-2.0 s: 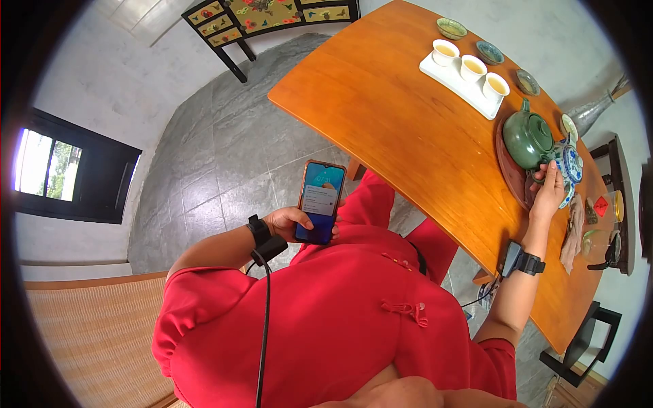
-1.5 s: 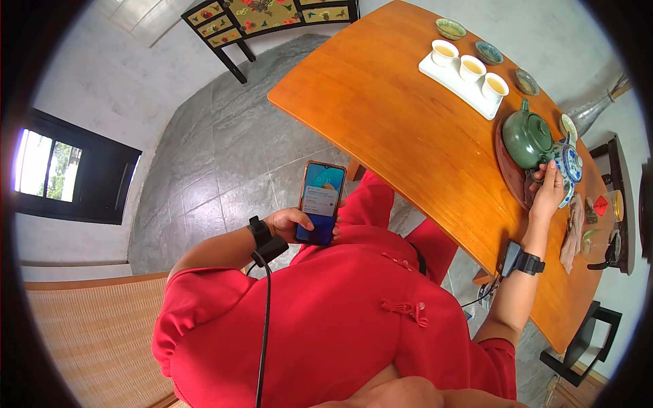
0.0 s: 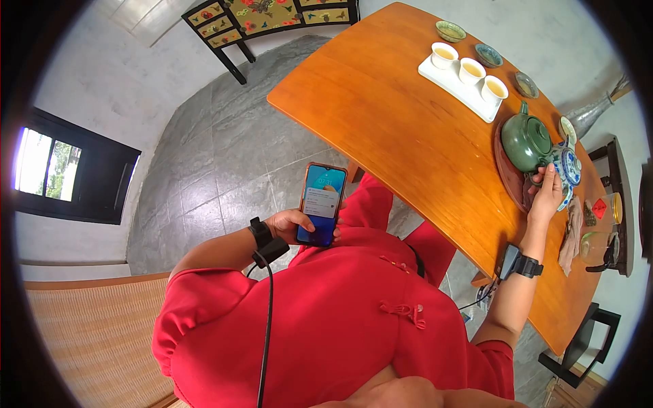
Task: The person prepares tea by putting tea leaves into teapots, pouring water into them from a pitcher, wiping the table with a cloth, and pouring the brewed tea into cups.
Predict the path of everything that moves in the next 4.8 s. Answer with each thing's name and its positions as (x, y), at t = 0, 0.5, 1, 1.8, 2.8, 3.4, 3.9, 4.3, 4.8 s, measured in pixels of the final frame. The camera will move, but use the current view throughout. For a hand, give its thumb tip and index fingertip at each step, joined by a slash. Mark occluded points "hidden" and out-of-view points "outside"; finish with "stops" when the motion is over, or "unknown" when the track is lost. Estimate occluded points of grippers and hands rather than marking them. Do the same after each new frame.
left hand: (311, 232)/(342, 207) (311, 232)/(342, 207) (311, 231)/(343, 208) (318, 212)/(330, 215) (322, 231)/(330, 231) (311, 243)/(317, 239) (316, 230)/(321, 221) (411, 162)/(414, 162) (537, 198)/(532, 203)

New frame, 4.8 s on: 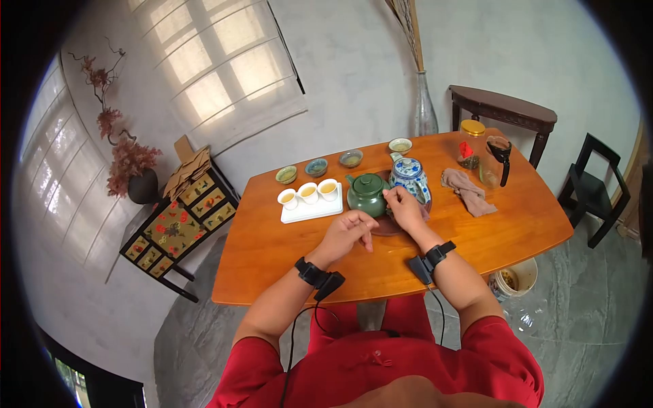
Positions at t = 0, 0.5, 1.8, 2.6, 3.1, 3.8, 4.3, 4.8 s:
left hand: (370, 224)/(374, 229) (342, 202)/(346, 205) (364, 223)/(373, 212) (362, 225)/(374, 221) (364, 228)/(373, 227) (364, 231)/(373, 228) (365, 231)/(374, 227) (359, 223)/(372, 215)
right hand: (385, 191)/(390, 200) (384, 192)/(386, 199) (368, 217)/(371, 233) (366, 223)/(366, 238) (367, 227)/(366, 237) (367, 228)/(364, 237) (367, 227)/(363, 236) (371, 211)/(361, 228)

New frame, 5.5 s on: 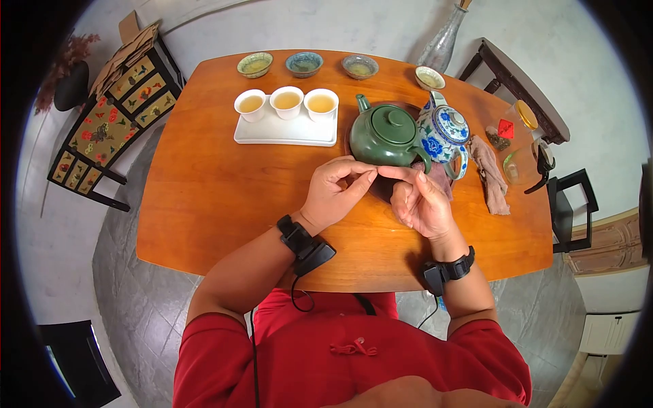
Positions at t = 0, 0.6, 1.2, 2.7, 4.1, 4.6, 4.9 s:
left hand: (370, 175)/(374, 171) (369, 173)/(375, 169) (366, 171)/(372, 168) (379, 191)/(387, 186) (370, 173)/(381, 168) stops
right hand: (422, 170)/(383, 169) (415, 175)/(381, 172) (412, 179)/(380, 168) (430, 171)/(404, 164) (441, 166)/(412, 161) (438, 166)/(407, 160) (430, 167)/(400, 164)

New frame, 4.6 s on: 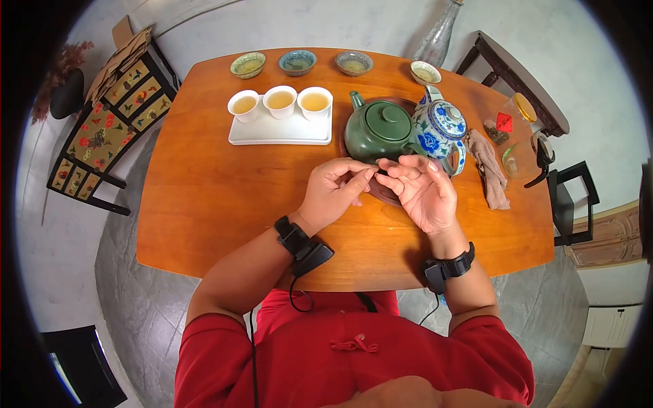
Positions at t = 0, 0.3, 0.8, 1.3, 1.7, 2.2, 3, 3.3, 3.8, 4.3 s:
right hand: (434, 163)/(402, 157) (426, 164)/(395, 161) (414, 167)/(386, 164) (401, 179)/(372, 173) (399, 170)/(377, 179) (400, 170)/(376, 175) (392, 179)/(371, 177) (398, 176)/(375, 170) (407, 167)/(379, 168) (402, 171)/(379, 174)

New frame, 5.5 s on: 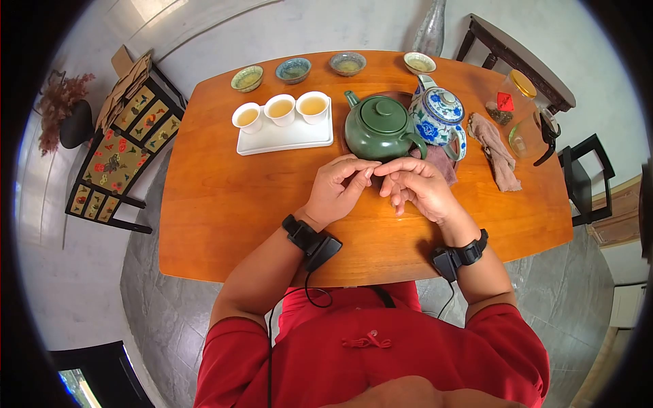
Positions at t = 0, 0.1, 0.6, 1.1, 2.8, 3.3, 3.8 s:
left hand: (370, 172)/(378, 168) (370, 171)/(377, 167) (360, 162)/(366, 157) (356, 154)/(361, 155) (356, 168)/(364, 172) (369, 209)/(384, 195) (383, 229)/(396, 203)
right hand: (396, 175)/(377, 171) (395, 173)/(377, 170) (398, 164)/(383, 160) (392, 176)/(387, 185) (337, 158)/(346, 199) (355, 155)/(372, 166) (380, 173)/(400, 199)

